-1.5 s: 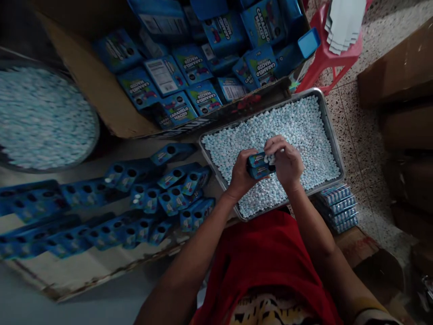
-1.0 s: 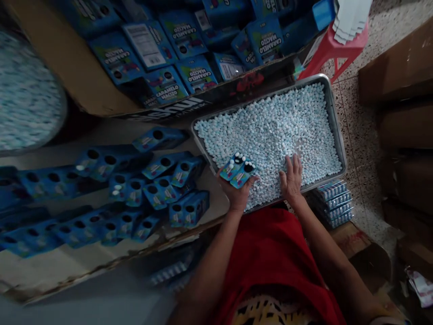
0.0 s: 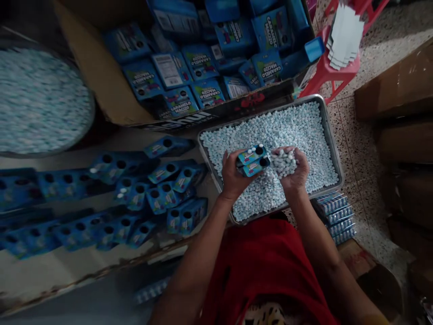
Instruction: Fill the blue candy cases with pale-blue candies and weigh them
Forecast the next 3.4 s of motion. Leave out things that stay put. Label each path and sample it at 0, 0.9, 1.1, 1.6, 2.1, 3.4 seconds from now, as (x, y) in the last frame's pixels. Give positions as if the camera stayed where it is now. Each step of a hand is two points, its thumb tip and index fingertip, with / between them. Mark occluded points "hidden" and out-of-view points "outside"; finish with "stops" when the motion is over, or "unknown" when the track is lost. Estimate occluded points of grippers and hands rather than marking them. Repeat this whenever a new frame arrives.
pair of blue candy cases: (254, 162) (253, 159) (248, 157) (265, 144) (258, 168) (252, 157)
left hand: (265, 173)/(244, 154) (266, 172)/(253, 152) (259, 171)/(244, 149) (273, 166)/(265, 139) (266, 180)/(253, 158) (262, 180)/(251, 155)
right hand: (297, 149)/(289, 154) (280, 141)/(265, 153) (292, 155)/(267, 157) (282, 143)/(280, 137) (300, 154)/(291, 161) (278, 154)/(275, 153)

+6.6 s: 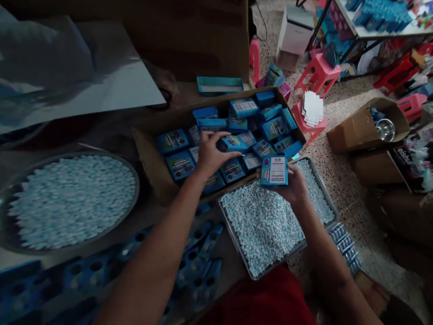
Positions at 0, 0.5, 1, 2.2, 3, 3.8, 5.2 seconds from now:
blue candy case: (233, 144) (243, 211) (271, 220) (260, 225) (248, 205) (278, 206) (264, 218)
blue candy case: (274, 172) (283, 210) (284, 221) (266, 233) (251, 216) (282, 216) (269, 226)
left hand: (240, 153)/(230, 136) (255, 220)/(236, 193) (278, 236)/(272, 206) (274, 241)/(257, 223) (255, 220)/(247, 204) (285, 220)/(277, 201) (273, 228)/(265, 211)
right hand: (287, 163)/(269, 163) (284, 213)/(287, 204) (276, 215)/(274, 218) (267, 244)/(265, 227) (268, 209)/(264, 198) (290, 197)/(283, 192) (292, 224)/(276, 230)

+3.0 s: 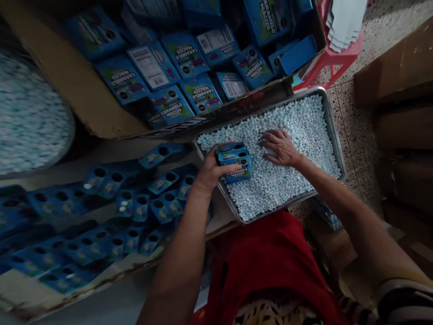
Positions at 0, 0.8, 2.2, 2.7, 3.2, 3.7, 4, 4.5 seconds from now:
blue candy case: (231, 150) (272, 157) (252, 168) (242, 173) (248, 148) (259, 168) (248, 163) (253, 148)
blue candy case: (236, 164) (276, 168) (258, 178) (255, 174) (260, 155) (262, 178) (252, 171) (258, 160)
left hand: (239, 169)/(231, 149) (278, 173)/(272, 151) (263, 180)/(253, 160) (263, 173)/(239, 168) (268, 158)/(244, 143) (271, 183)/(260, 160) (264, 176)/(250, 158) (261, 167)/(252, 142)
right hand: (260, 159)/(256, 147) (289, 148)/(282, 142) (279, 176)/(258, 182) (277, 172)/(280, 160) (298, 152)/(291, 152) (305, 143)/(281, 150) (285, 174)/(255, 175) (274, 138)/(275, 126)

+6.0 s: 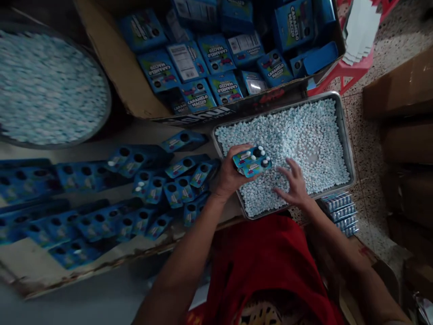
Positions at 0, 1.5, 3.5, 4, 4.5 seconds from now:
blue candy case: (247, 156) (261, 158) hidden (13, 261) (13, 261)
blue candy case: (255, 167) (266, 169) hidden (34, 256) (34, 256)
blue candy case: hidden hidden outside (126, 3) (209, 105)
blue candy case: hidden hidden (236, 11) (223, 22) (288, 105)
left hand: (261, 175)/(247, 148) (268, 179)/(254, 154) outside (148, 6)/(138, 1) (222, 104)/(208, 98)
right hand: (273, 186)/(274, 167) (298, 161)/(298, 161) (227, 11)/(255, 27) (215, 46)/(236, 34) (272, 120)/(285, 102)

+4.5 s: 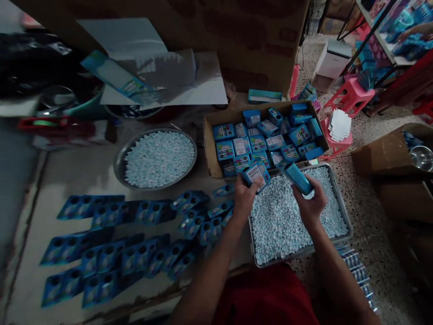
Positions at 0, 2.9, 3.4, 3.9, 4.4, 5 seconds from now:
blue candy case: (256, 176) (289, 205) (281, 211) (279, 209) (268, 204) (281, 207)
blue candy case: (298, 179) (289, 217) (281, 219) (280, 217) (267, 215) (281, 217)
left hand: (264, 177)/(255, 172) (298, 224)/(287, 200) (286, 218)/(280, 206) (285, 217)/(281, 203) (274, 220)/(269, 204) (284, 223)/(280, 204)
right hand: (289, 186)/(296, 177) (311, 194)/(305, 195) (322, 203)/(309, 203) (306, 209)/(291, 212) (297, 214)/(298, 208) (310, 202)/(306, 205)

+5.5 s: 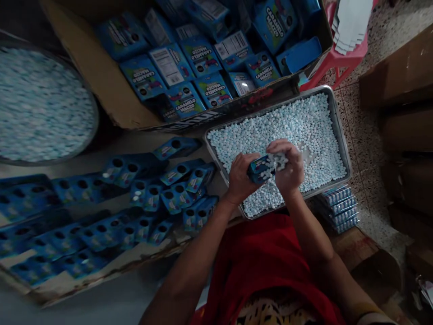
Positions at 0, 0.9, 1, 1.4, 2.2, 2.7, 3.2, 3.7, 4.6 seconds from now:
blue candy case: (260, 164) (275, 149) (274, 152) (257, 163) (247, 149) (227, 155) (240, 165) (240, 164) hidden
blue candy case: (262, 173) (273, 160) (272, 164) (260, 173) (249, 161) (231, 168) (244, 178) (245, 176) hidden
left hand: (265, 175)/(257, 157) (277, 171)/(273, 142) (278, 177)/(274, 146) (265, 174)/(255, 155) (260, 166)/(244, 144) (242, 176)/(225, 152) (253, 186)/(237, 161) (246, 183)/(236, 164) unknown
right hand: (296, 149)/(271, 154) (284, 136)/(279, 135) (288, 137)/(283, 140) (301, 149)/(291, 154) (297, 145)/(281, 141) (265, 163)/(266, 153) (291, 132)/(281, 146) (286, 139)/(286, 145) (285, 146)/(297, 133)

